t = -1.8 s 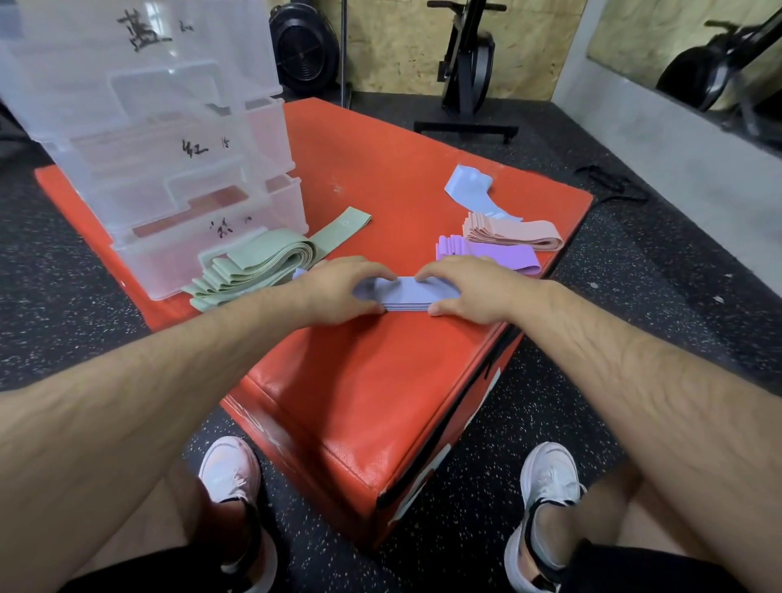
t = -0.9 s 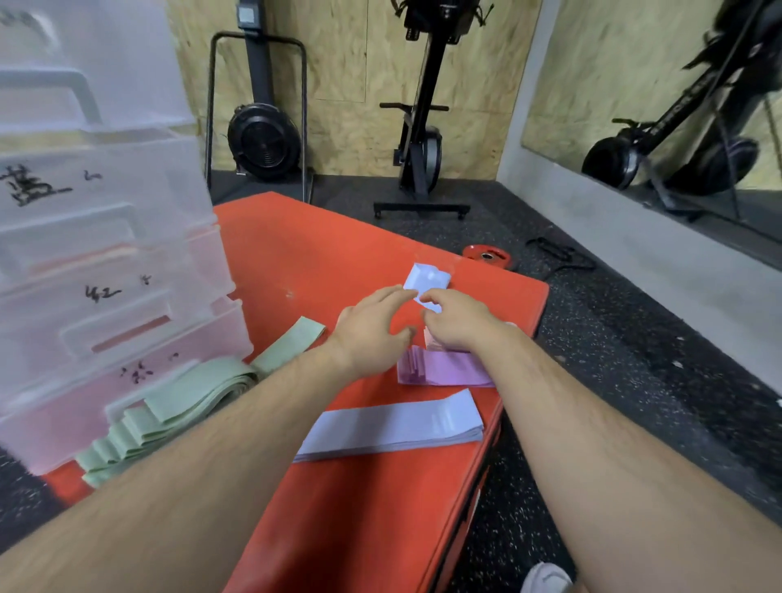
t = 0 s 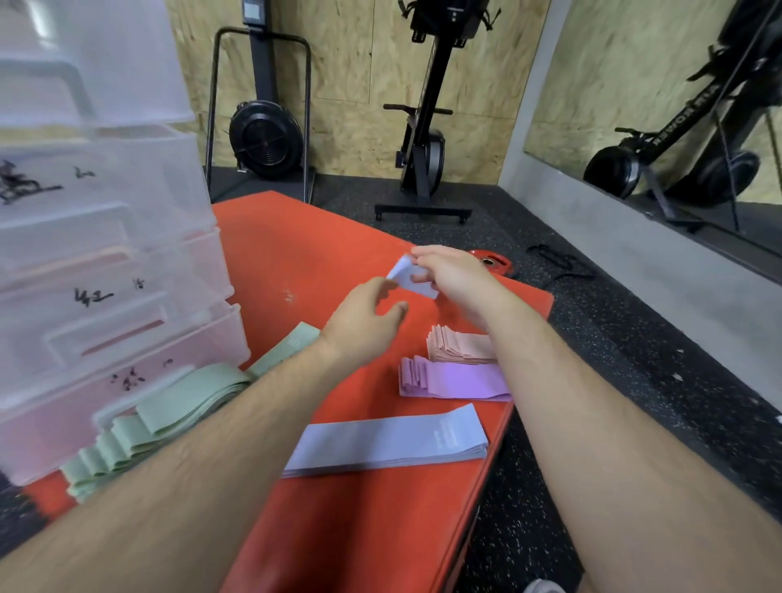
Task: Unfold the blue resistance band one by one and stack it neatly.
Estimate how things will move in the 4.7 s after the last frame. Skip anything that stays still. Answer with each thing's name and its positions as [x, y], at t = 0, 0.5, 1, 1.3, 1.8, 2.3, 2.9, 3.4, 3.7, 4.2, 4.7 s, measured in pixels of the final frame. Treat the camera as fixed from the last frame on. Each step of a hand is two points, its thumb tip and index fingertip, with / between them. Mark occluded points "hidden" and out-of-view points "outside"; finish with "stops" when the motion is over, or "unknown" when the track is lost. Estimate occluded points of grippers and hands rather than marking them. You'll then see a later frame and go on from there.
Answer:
single blue resistance band: [413, 278] [406, 308] [399, 305] [373, 300] [326, 323] [311, 316] [357, 416] [355, 430] [360, 433] [378, 432] hidden
stack of blue resistance bands: [384, 444] [384, 444] [384, 444] [384, 444] [384, 444] [384, 444] [384, 444] [384, 444] [384, 444] [373, 439] [329, 439]
left hand: [404, 300]/[394, 282] [351, 335]/[349, 313] [324, 337]/[328, 318] [322, 318]/[322, 275] [305, 287]/[300, 293] [191, 275]/[197, 283] [245, 409]/[236, 405] [243, 438]/[233, 412] [253, 436]/[258, 430] [365, 480]/[365, 451] [302, 429]/[309, 392]
right hand: [422, 265]/[406, 260] [389, 336]/[369, 324] [335, 340]/[334, 325] [341, 320]/[331, 318] [323, 330]/[318, 311] [391, 362]/[401, 354] [469, 415]/[468, 396] [463, 431]/[467, 411] [469, 424]/[491, 434] [465, 438]/[476, 436] [336, 388]/[333, 380]

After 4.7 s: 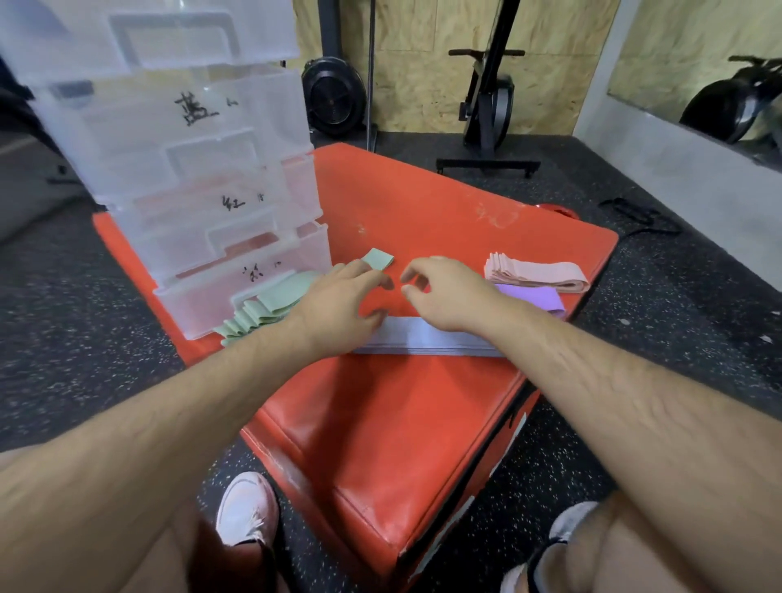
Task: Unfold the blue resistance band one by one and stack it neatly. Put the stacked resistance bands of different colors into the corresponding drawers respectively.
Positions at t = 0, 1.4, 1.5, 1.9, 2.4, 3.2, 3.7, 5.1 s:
single green resistance band: [373, 262] [275, 264] [255, 268] [278, 287] hidden hidden hidden hidden
stack of green resistance bands: [269, 306] [269, 306] [269, 306] [269, 306] [278, 306] [201, 194] outside [115, 26]
left hand: [380, 313]/[385, 290] [265, 300]/[280, 297] [231, 286]/[245, 288] [241, 315]/[255, 309] [263, 316]/[262, 304] [187, 232]/[180, 174] outside [122, 77]/[87, 4]
right hand: [406, 286]/[404, 283] [271, 262]/[285, 272] [255, 271]/[269, 279] [298, 274]/[289, 274] [291, 301]/[303, 297] [275, 210]/[262, 152] outside [208, 34]/outside

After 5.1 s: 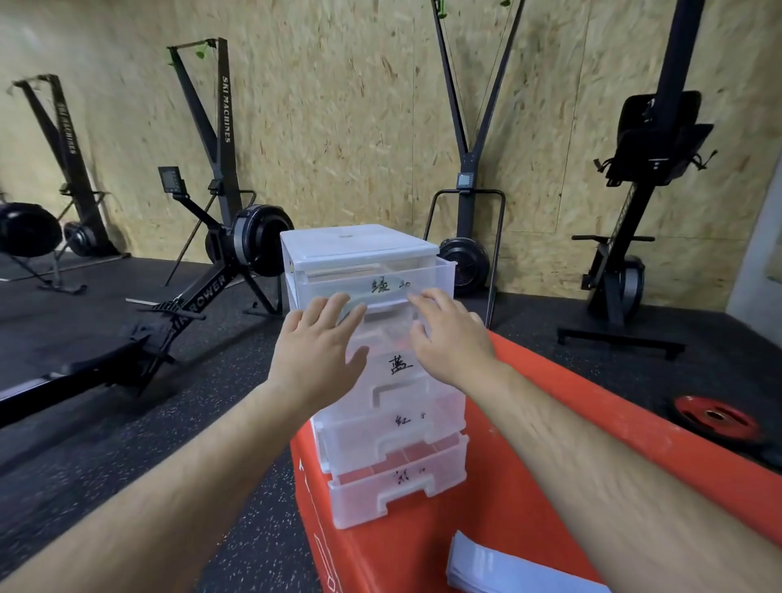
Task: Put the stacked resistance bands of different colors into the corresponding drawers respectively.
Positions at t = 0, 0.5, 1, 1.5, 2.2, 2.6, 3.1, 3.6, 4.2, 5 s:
stack of blue resistance bands: [525, 575] [525, 575] [525, 575] outside [504, 560] [481, 567] [510, 575] [509, 592] [439, 435] [391, 339]
left hand: [364, 350]/[356, 308] [454, 425]/[452, 373] outside outside [494, 583]/[509, 535] [469, 569]/[478, 539] [469, 556]/[470, 550] outside/[501, 539] [401, 450]/[424, 396] [371, 351]/[393, 330]
right hand: [419, 322]/[412, 296] [477, 416]/[466, 379] outside outside [500, 569]/[511, 546] [502, 566]/[480, 531] [546, 578]/[555, 583] outside/[537, 574] [487, 443]/[471, 401] [421, 342]/[410, 326]

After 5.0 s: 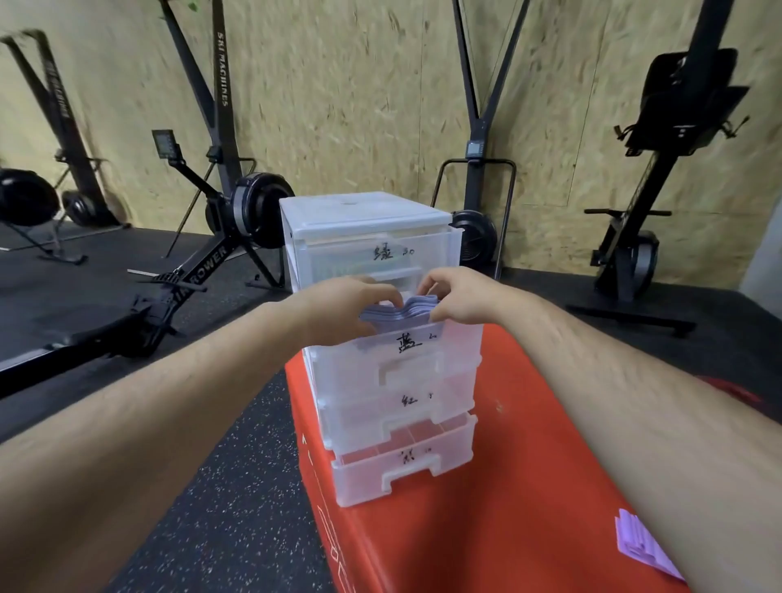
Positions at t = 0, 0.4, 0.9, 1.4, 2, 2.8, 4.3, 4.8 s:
stack of blue resistance bands: [398, 315] [373, 316] stops
stack of pink resistance bands: [738, 537] [738, 537] [738, 537] [738, 537] [744, 536] [713, 475] [384, 376] [384, 376]
clear drawer labeled 蓝 (blue): [401, 351] [401, 351] [385, 332] [384, 318] stops
clear drawer labeled 红 (red): [401, 407] [401, 407] [401, 407] [401, 407] [401, 407] [401, 407] [401, 407] [390, 382]
left hand: [376, 328]/[400, 306] [378, 321]/[388, 320] [377, 384]/[380, 336] [476, 440]/[481, 387] [727, 565]/[714, 514] [710, 493]/[685, 431] [381, 379]/[386, 367] [387, 430]/[385, 386]
right hand: [430, 319]/[419, 301] [438, 310]/[423, 302] [436, 359]/[420, 322] [515, 439]/[493, 394] [781, 556]/[760, 516] [758, 495]/[737, 479] [428, 373]/[428, 356] [424, 410]/[416, 375]

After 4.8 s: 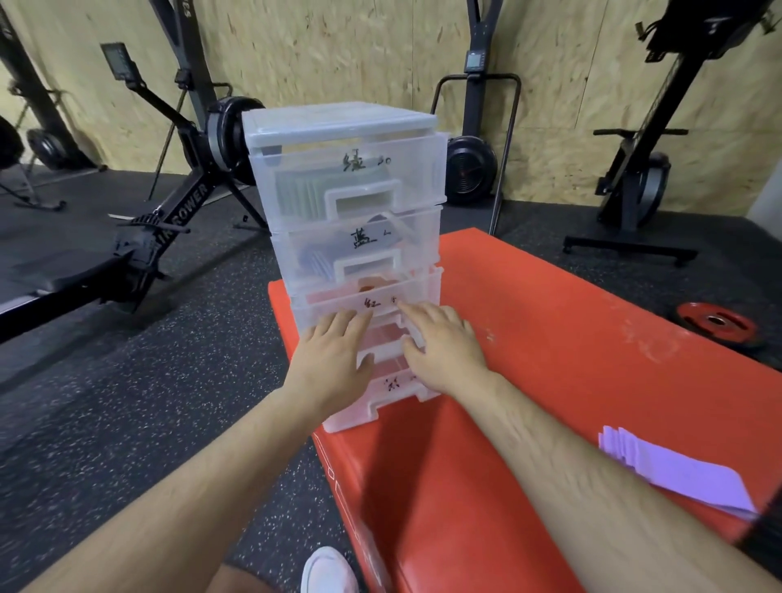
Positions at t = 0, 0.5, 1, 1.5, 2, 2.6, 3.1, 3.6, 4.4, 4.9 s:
stack of purple resistance bands: [676, 471] [676, 471] [693, 477] [683, 429] [494, 380] [372, 345] [279, 335] stops
clear drawer labeled 红 (red): [373, 312] [370, 310] [370, 310] [370, 310] [370, 310] [370, 310] [370, 310] [370, 310] [367, 304] [376, 289]
clear drawer labeled 紫 (purple): [386, 394] [386, 394] [386, 394] [386, 394] [386, 394] [386, 394] [386, 394] [380, 367] [342, 347] [342, 347]
left hand: [369, 358]/[366, 315] [553, 445]/[551, 399] [662, 493]/[639, 474] [651, 445]/[643, 419] [457, 388]/[458, 368] [355, 362]/[365, 341] [349, 370]/[343, 359] [326, 394]/[282, 333] [314, 323]/[305, 291] [289, 266]/[272, 242]
right hand: [408, 338]/[400, 303] [579, 429]/[567, 387] [732, 494]/[734, 490] [678, 426]/[676, 421] [524, 380]/[514, 358] [416, 348]/[411, 336] [399, 369]/[393, 349] [334, 432]/[333, 389] [334, 372]/[328, 321] [322, 334]/[310, 276]

